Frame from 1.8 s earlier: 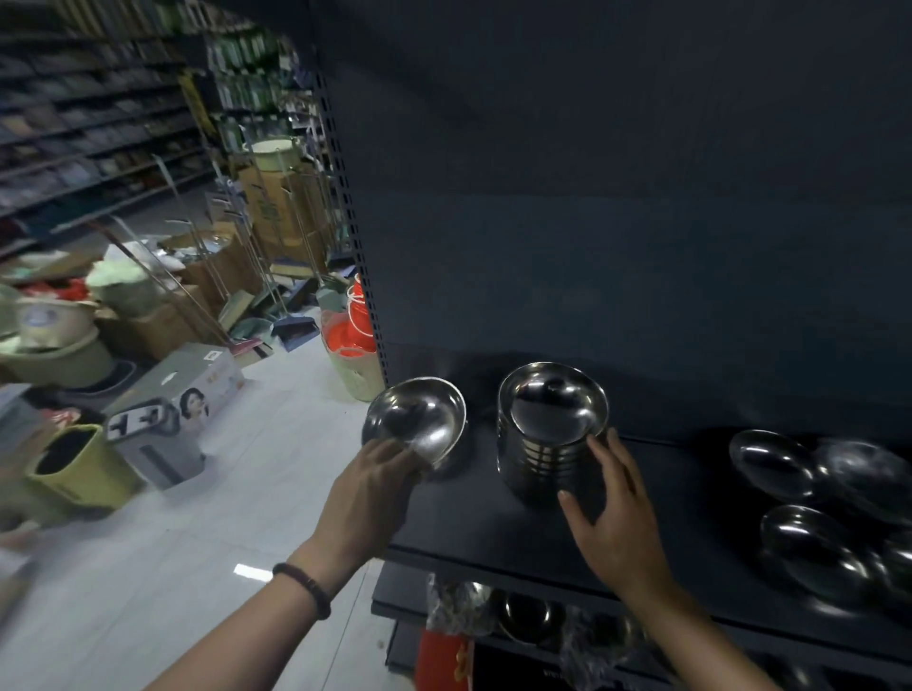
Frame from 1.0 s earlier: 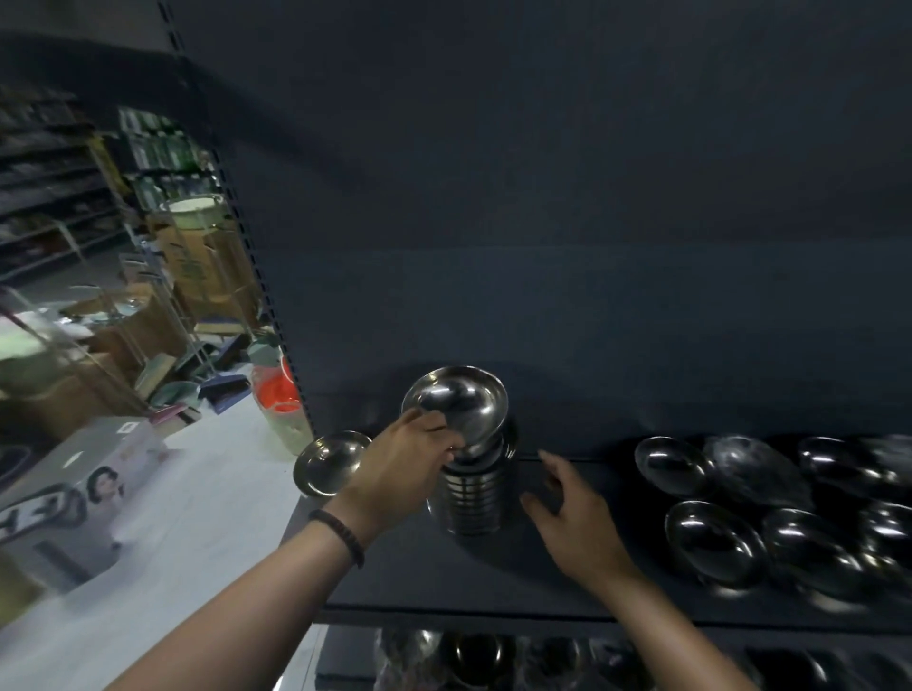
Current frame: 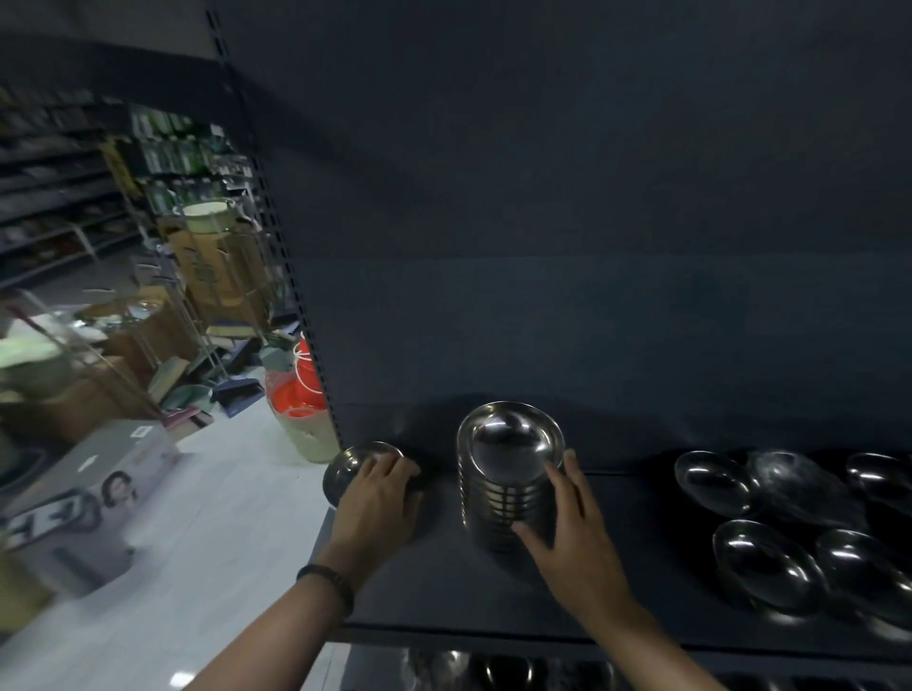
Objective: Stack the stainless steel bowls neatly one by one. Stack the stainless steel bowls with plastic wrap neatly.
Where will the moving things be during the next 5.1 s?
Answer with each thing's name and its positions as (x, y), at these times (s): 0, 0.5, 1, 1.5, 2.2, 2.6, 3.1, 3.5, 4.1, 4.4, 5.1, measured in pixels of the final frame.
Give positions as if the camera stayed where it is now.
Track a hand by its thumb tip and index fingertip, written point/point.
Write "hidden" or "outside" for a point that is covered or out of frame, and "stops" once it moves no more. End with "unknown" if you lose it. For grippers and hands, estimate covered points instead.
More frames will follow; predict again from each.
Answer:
wide steel bowl: (359, 470) (361, 473) (363, 474) (383, 419) (495, 415) (512, 434) (508, 432) stops
left hand: (415, 495)/(415, 477) (364, 520)/(365, 513) (356, 517)/(367, 508) (367, 467)/(383, 457) (457, 470)/(494, 460) (487, 484)/(517, 473) (492, 493)/(517, 470) (639, 551)/(641, 543) (793, 645)/(783, 623) (789, 658)/(786, 611) (801, 615)/(758, 558)
right hand: (517, 523)/(549, 458) (521, 508)/(545, 467) (521, 506)/(546, 466) (520, 507)/(543, 468) (553, 493)/(573, 446) (544, 500)/(562, 440) (546, 507)/(567, 446) (678, 577)/(677, 525) (897, 690)/(889, 650) outside outside

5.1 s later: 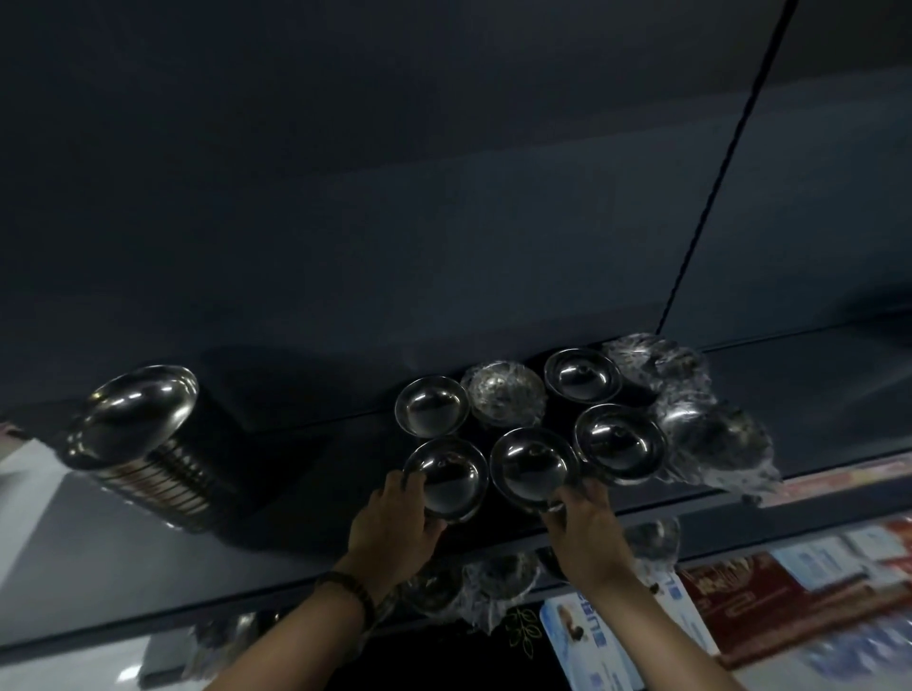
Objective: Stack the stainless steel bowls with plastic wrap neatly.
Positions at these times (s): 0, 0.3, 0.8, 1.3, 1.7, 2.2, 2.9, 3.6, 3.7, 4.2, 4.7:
small steel bowl: (534, 467) (537, 460) (456, 453) (445, 467) (445, 469) (448, 481) (448, 481) (448, 481) (448, 481) hidden hidden
small plastic-wrapped steel bowl: (504, 393) (504, 393) (504, 393) (504, 393) (504, 393) (505, 393) (513, 406) (442, 403) (428, 411) (415, 432) (425, 432)
left hand: (445, 518)/(426, 474) (433, 514)/(423, 476) (398, 466)/(402, 461) (413, 488)/(405, 469) (409, 483)/(391, 449) (424, 493)/(409, 448) (419, 488)/(412, 450) (426, 421)/(426, 416) (420, 427)/(426, 424) (401, 456)/(411, 448) (403, 463)/(420, 459)
right hand: (548, 515)/(552, 508) (543, 518)/(551, 510) (472, 507)/(471, 498) (465, 515)/(462, 505) (474, 498)/(476, 478) (511, 444)/(527, 404) (527, 450)/(531, 413) (466, 462)/(461, 445) (453, 471)/(447, 457) (444, 474)/(433, 480) (469, 463)/(459, 460)

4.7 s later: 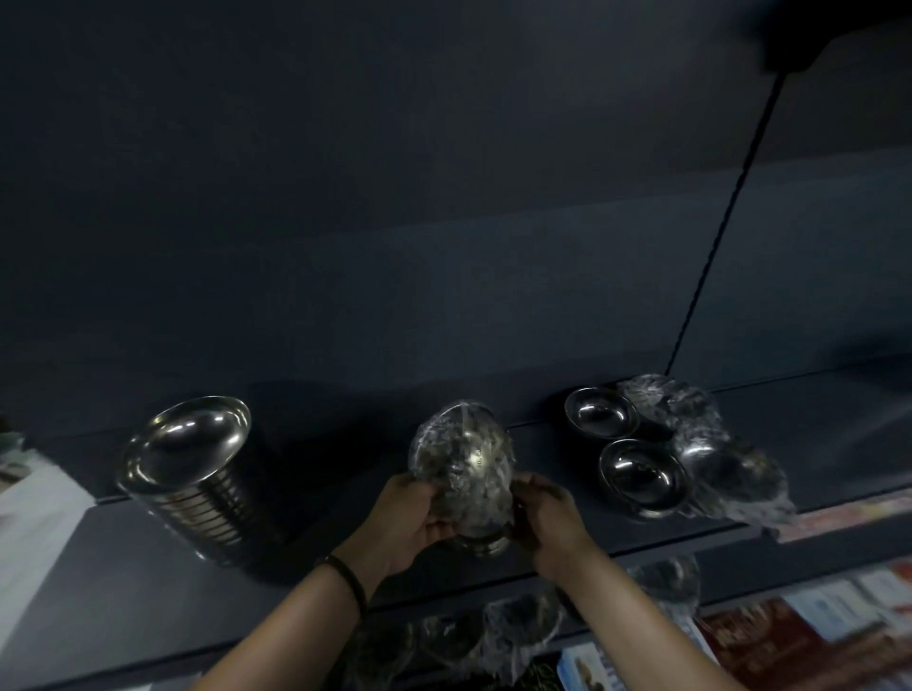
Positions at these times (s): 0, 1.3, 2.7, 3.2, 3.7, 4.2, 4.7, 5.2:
small plastic-wrapped steel bowl: (463, 463) (487, 481) (496, 482) (474, 481) (485, 501) (478, 501) stops
small steel bowl: (458, 434) (458, 434) (458, 434) (458, 434) (458, 434) (458, 434) (457, 432) (479, 407)
left hand: (447, 492)/(461, 488) (490, 480)/(485, 466) (487, 483)/(491, 467) (517, 516)/(515, 494) (480, 508)/(478, 482) (458, 500)/(436, 468) (439, 498)/(423, 476) (435, 490)/(424, 470)
right hand: (507, 492)/(500, 489) (514, 470)/(517, 475) (520, 458)/(515, 462) (507, 482)/(513, 482) (517, 502)/(512, 487) (512, 486)/(515, 486) (495, 441)/(502, 461) (508, 404)/(512, 410)

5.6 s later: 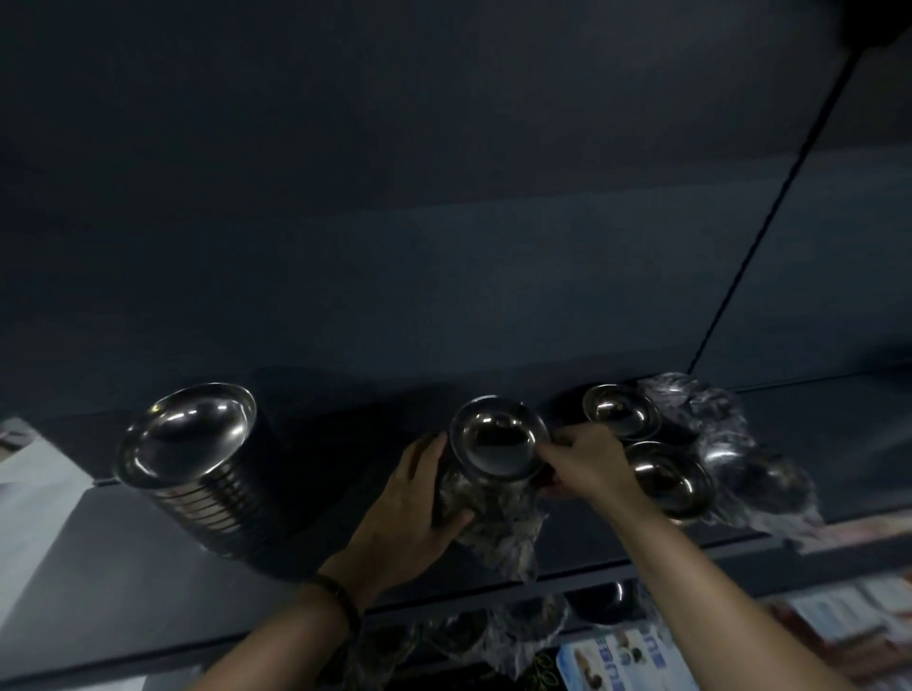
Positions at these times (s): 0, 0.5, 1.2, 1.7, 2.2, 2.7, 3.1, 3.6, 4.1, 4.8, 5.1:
small steel bowl: (499, 439) (492, 485) stops
steel bowl in loose plastic wrap: (762, 486) (762, 486) (762, 486) (762, 486) (762, 486) (757, 476) (780, 463) (684, 449) (678, 458) (761, 476) (754, 472)
left hand: (469, 507)/(442, 433) (479, 535)/(456, 460) (486, 507)/(462, 466) (630, 544)/(629, 512) (679, 541)/(667, 498) (688, 521)/(658, 472) (680, 527)/(655, 478) (653, 507)/(613, 453) (657, 514)/(618, 449) (676, 519)/(655, 506) (653, 523)/(631, 509)
right hand: (537, 453)/(542, 466) (530, 494)/(539, 513) (537, 483)/(541, 505) (699, 529)/(689, 515) (799, 542)/(803, 510) (782, 525)/(771, 507) (816, 516)/(799, 496) (725, 497)/(724, 494) (717, 509)/(706, 504) (783, 524)/(772, 508) (779, 525)/(780, 498)

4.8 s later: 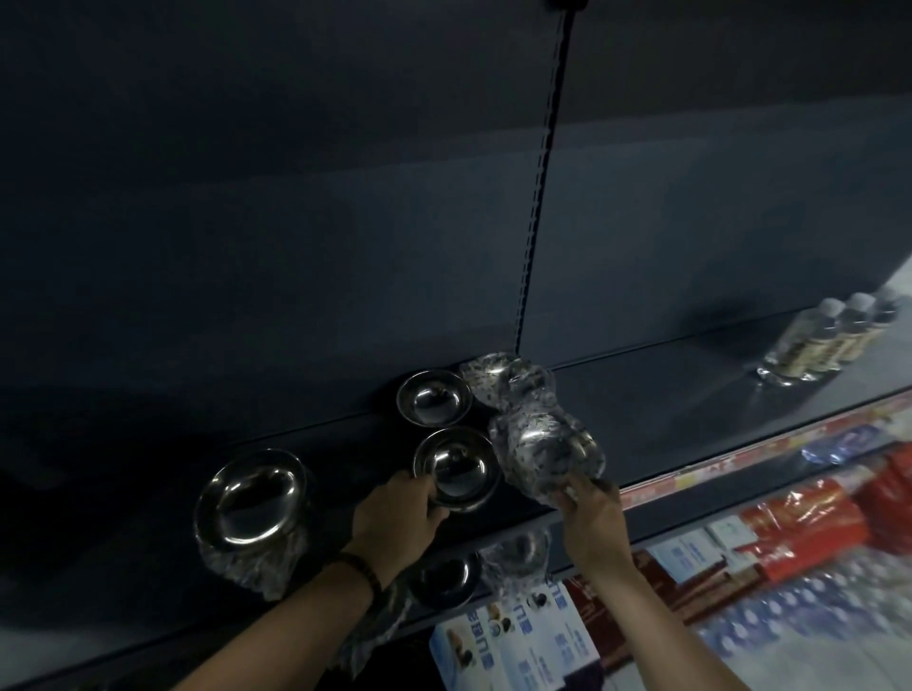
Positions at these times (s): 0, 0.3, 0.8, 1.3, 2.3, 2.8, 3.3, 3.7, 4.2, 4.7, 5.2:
small steel bowl: (456, 467) (430, 471) (393, 470) (386, 468) (364, 504) (364, 504) hidden hidden hidden hidden hidden
small steel bowl: (433, 398) (433, 398) (434, 398) (435, 402) (393, 457) (371, 454) stops
steel bowl in loose plastic wrap: (549, 450) (548, 446) (551, 447) (551, 447) (551, 447) (551, 447) (551, 447) (551, 447) (478, 445) (473, 453) (469, 454)
left hand: (451, 505)/(437, 494) (429, 512)/(414, 500) (393, 508)/(374, 495) (388, 537)/(372, 491) (390, 542)/(349, 475) (387, 534)/(358, 486) (516, 504)/(501, 456) (550, 497)/(533, 448) (472, 508)/(455, 454) (466, 510)/(436, 458) (465, 513)/(437, 471)
right hand: (562, 495)/(558, 480) (562, 496)/(570, 469) (457, 434)/(454, 407) (467, 430)/(456, 410) (422, 500)/(411, 478) (407, 489)/(398, 466) (600, 455)/(614, 456) (591, 453)/(595, 475) (520, 448)/(529, 469) (523, 427)/(540, 421) (536, 422)/(540, 411)

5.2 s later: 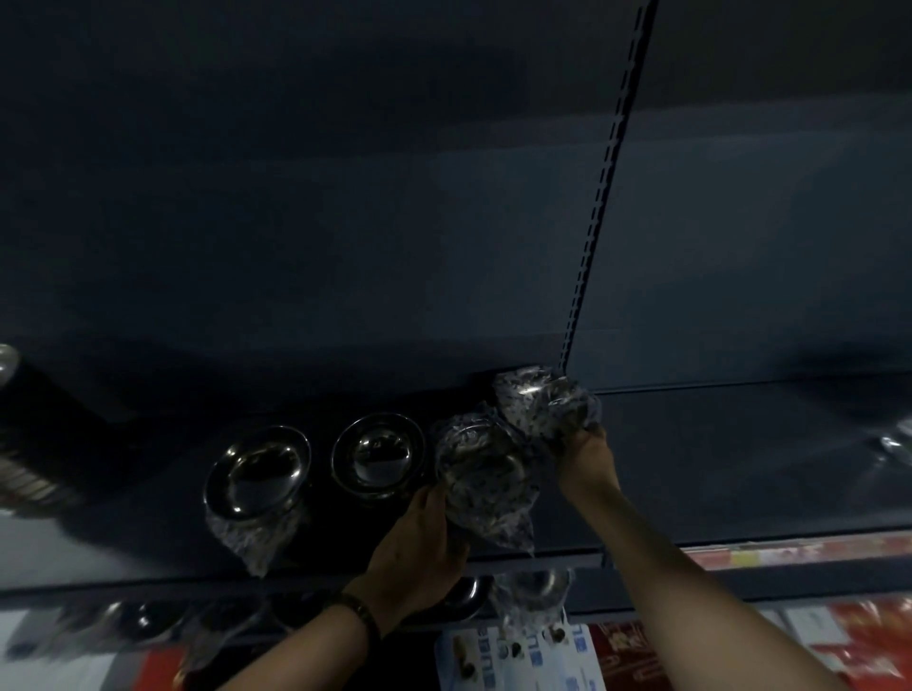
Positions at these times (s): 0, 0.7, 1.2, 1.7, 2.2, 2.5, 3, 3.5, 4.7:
steel bowl in loose plastic wrap: (483, 472) (482, 503) stops
steel bowl in printed plastic wrap: (547, 403) (508, 419) (485, 460) stops
left hand: (460, 537)/(443, 484) (458, 529)/(448, 476) (449, 519)/(453, 482) (448, 529)/(435, 476) (389, 650)/(393, 634) (401, 670)/(398, 657) (454, 669)/(448, 656) outside/(434, 689) (442, 623)/(445, 619)
right hand: (566, 451)/(575, 439) (544, 474)/(527, 457) (510, 519)/(501, 501) (504, 511)/(499, 493) (445, 635)/(461, 618) (443, 673)/(463, 650) (473, 652)/(486, 639) outside/(483, 678) (530, 620)/(534, 603)

